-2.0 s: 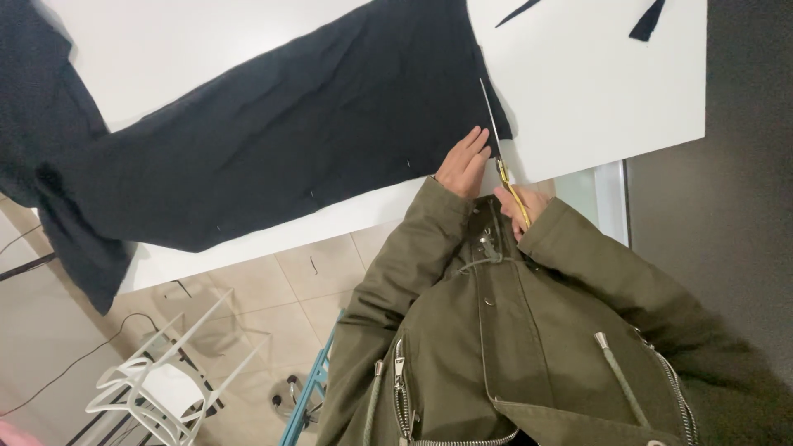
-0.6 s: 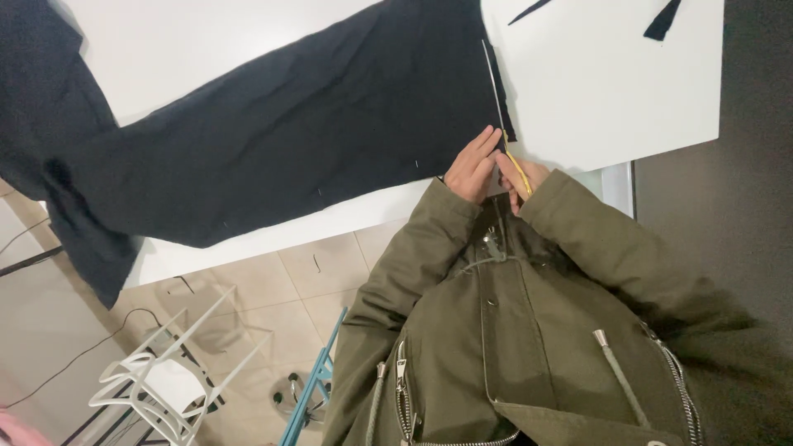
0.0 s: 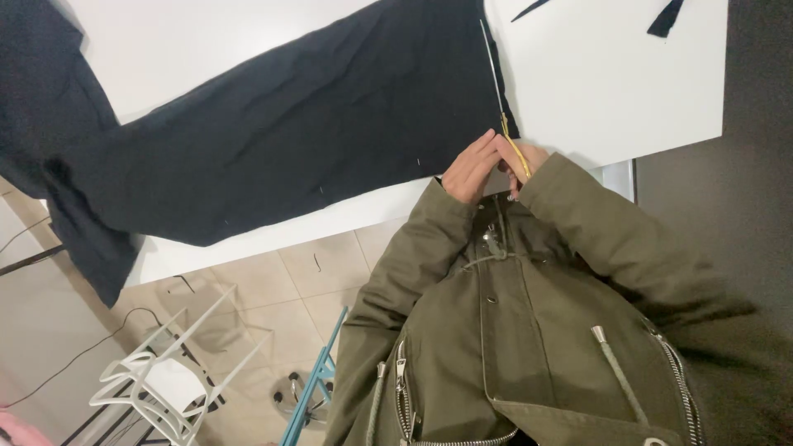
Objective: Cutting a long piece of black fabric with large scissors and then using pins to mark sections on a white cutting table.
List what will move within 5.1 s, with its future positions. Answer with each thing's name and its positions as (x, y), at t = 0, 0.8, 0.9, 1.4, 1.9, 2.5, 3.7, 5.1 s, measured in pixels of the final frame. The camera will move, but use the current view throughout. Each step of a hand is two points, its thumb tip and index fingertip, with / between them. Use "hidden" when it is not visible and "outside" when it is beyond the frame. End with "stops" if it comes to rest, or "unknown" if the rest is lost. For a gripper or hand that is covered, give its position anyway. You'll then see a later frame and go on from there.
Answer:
long black fabric garment: (260, 142) (260, 142) (260, 142) (260, 142) (190, 152) (174, 157) (203, 166) (204, 163)
large gold-handled scissors: (504, 121) (503, 109) (502, 104) (504, 98) (495, 103) (493, 101) (488, 92) (477, 65)
left hand: (490, 160)/(498, 144) (487, 163)/(496, 148) (486, 162)/(497, 147) (447, 103)/(448, 82) (453, 11)/outside (450, 23)/(450, 33) (456, 15)/(461, 22) outside
right hand: (504, 137)/(507, 174) (495, 134)/(507, 162) (495, 130)/(504, 158) (495, 124)/(506, 150) (489, 128)/(504, 150) (479, 134)/(505, 137) (477, 123)/(490, 133) (467, 95)/(478, 102)

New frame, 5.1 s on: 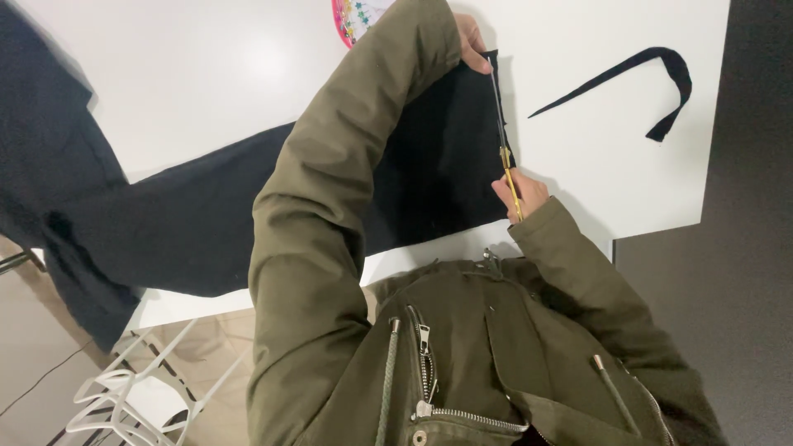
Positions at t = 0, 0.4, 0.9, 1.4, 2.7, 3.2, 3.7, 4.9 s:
long black fabric garment: (223, 217) (221, 219) (218, 219) (214, 221) (215, 219) (214, 220) (211, 221) (248, 236)
large gold-handled scissors: (506, 156) (509, 163) (506, 149) (506, 144) (503, 134) (501, 124) (501, 117) (660, 199)
left hand: (486, 72)/(484, 68) (479, 76)/(483, 66) (480, 73)/(484, 67) (478, 69)/(482, 65) (482, 64)/(480, 68) (484, 65)/(473, 74) (485, 67)/(478, 76) (591, 44)/(609, 29)
right hand: (495, 183)/(504, 187) (497, 188)/(507, 198) (496, 179)/(503, 187) (494, 173)/(502, 182) (490, 160)/(499, 175) (490, 151)/(499, 165) (489, 143)/(499, 158) (620, 232)/(652, 197)

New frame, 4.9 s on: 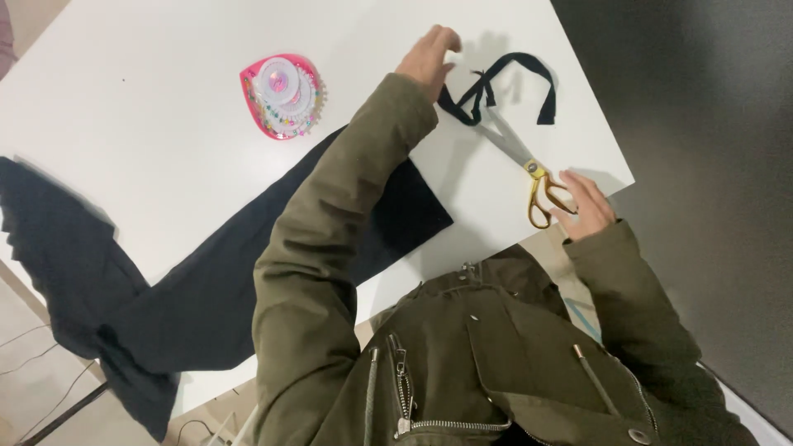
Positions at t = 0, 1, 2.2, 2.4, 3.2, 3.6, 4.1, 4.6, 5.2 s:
black fabric scrap strips: (498, 68) (356, 166) outside outside outside outside hidden hidden hidden
left hand: (448, 66)/(453, 52) (362, 163)/(335, 146) outside outside outside outside outside outside (23, 377)/(48, 373)
right hand: (553, 208)/(563, 167) (367, 164)/(351, 162) outside outside outside outside outside outside outside

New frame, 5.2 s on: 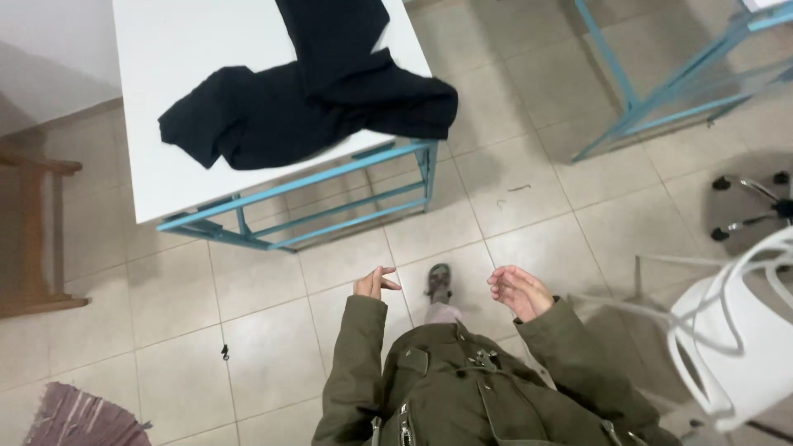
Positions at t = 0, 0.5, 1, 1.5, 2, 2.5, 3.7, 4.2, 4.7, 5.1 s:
long black fabric garment: (325, 93) (325, 93) (325, 93) (341, 136) (358, 89) (358, 29) (351, 87) (364, 74) (352, 13) (366, 21)
left hand: (379, 268)/(393, 271) (487, 72)/(487, 69) outside outside outside outside (364, 91)/(339, 106) outside outside (323, 34)/(305, 46)
right hand: (511, 275)/(500, 275) (653, 90)/(644, 97) outside outside outside outside outside unknown

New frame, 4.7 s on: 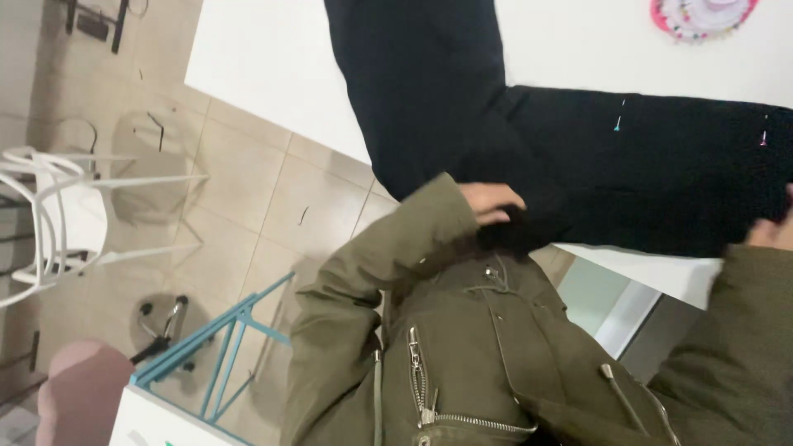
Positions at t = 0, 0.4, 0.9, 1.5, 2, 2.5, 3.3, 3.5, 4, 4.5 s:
long black fabric garment: (496, 149) (496, 157) (517, 132) (531, 144) (538, 144) (543, 146) (544, 140) (545, 137) (546, 140) (548, 130)
left hand: (499, 205)/(512, 195) (406, 28)/outside (377, 43)/(387, 4) outside (538, 108)/(550, 93) (538, 114)/(551, 98) (561, 98)/(552, 83) (561, 96)/(556, 79) (562, 92)/(557, 91) (554, 92)/(554, 95)
right hand: (724, 214)/(749, 189) (579, 177)/(605, 139) (537, 169)/(568, 132) (551, 171)/(571, 138) (578, 112)/(588, 87) (573, 119)/(582, 98) (567, 113)/(584, 108) (573, 104)/(586, 99) (601, 81)/(610, 71) outside

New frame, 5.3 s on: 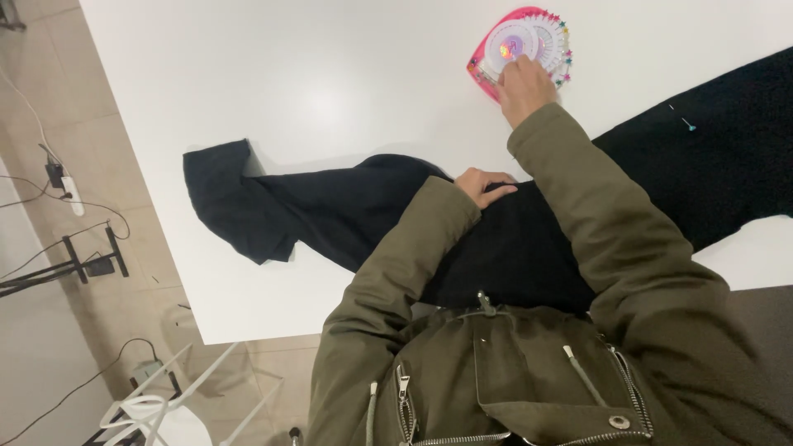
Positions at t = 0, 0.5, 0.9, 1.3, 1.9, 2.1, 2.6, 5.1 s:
long black fabric garment: (514, 248) (517, 241) (499, 260) (507, 259) (495, 262) (498, 263) (516, 266) (436, 222)
sewing pin: hidden (528, 89) (519, 201) (519, 204) (519, 210) (524, 211) hidden hidden
left hand: (513, 188)/(514, 181) (510, 187)/(510, 181) (510, 186)/(508, 181) (520, 195)/(518, 189) (508, 196)/(510, 195) (513, 202)/(510, 199) (441, 208)/(452, 187) (247, 274)/(235, 277)
right hand: (497, 85)/(504, 81) (538, 101)/(539, 98) (527, 214)/(527, 215) (524, 213)/(525, 213) (525, 216)/(524, 213) (526, 217)/(528, 214) (550, 246)/(559, 233) unknown

